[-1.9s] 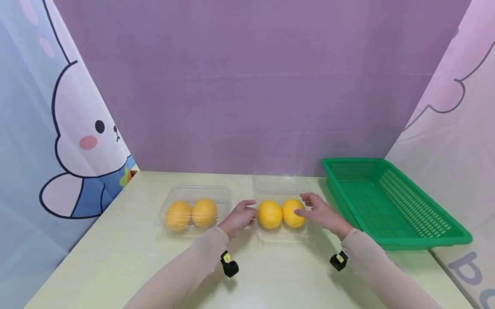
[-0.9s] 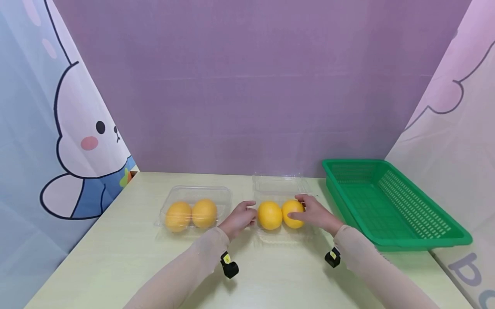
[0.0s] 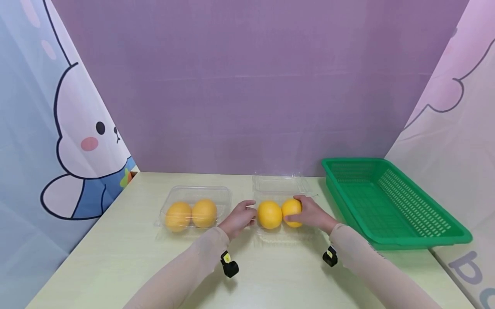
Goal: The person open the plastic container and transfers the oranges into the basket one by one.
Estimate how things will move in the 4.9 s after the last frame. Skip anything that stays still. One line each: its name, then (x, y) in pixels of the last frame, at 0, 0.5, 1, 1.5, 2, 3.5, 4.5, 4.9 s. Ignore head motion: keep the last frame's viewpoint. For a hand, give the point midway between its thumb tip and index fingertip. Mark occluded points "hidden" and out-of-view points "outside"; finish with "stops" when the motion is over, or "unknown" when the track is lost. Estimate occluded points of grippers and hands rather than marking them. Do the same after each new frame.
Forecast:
orange: (293, 213) (293, 213) (293, 213) (294, 211) (295, 204) (300, 190) (314, 176) (323, 172)
right hand: (288, 207) (288, 209) (289, 209) (290, 207) (292, 201) (297, 186) (312, 172) (320, 168)

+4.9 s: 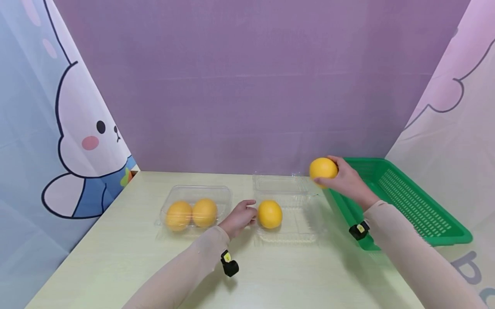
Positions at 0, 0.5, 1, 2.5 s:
orange: (323, 172) (333, 169) (343, 169) (372, 182)
right hand: (320, 168) (330, 164) (339, 163) (371, 178)

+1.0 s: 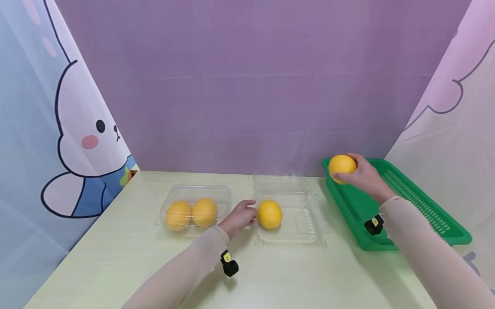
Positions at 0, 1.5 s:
orange: (343, 169) (372, 183)
right hand: (340, 164) (371, 179)

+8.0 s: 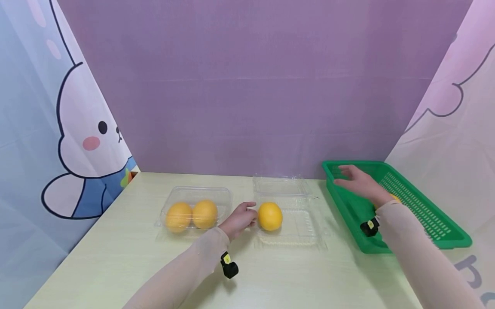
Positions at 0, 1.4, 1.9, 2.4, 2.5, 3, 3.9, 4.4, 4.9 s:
right hand: (334, 173) (298, 192) (288, 198) (278, 205) (276, 206) (270, 210) (264, 213) stops

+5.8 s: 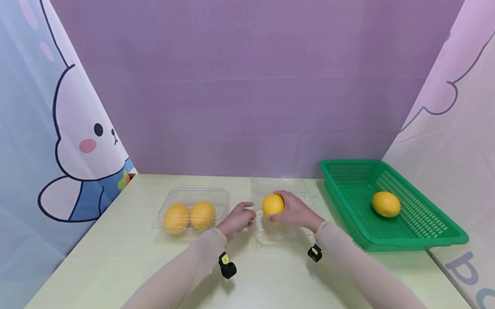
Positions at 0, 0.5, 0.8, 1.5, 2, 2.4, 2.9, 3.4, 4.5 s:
orange: (273, 207) (278, 202) (279, 201) (289, 192) (297, 186) (305, 182) (314, 178) (324, 175) (344, 175)
right hand: (269, 206) (274, 202) (275, 200) (284, 191) (293, 185) (300, 181) (310, 176) (321, 173) (340, 171)

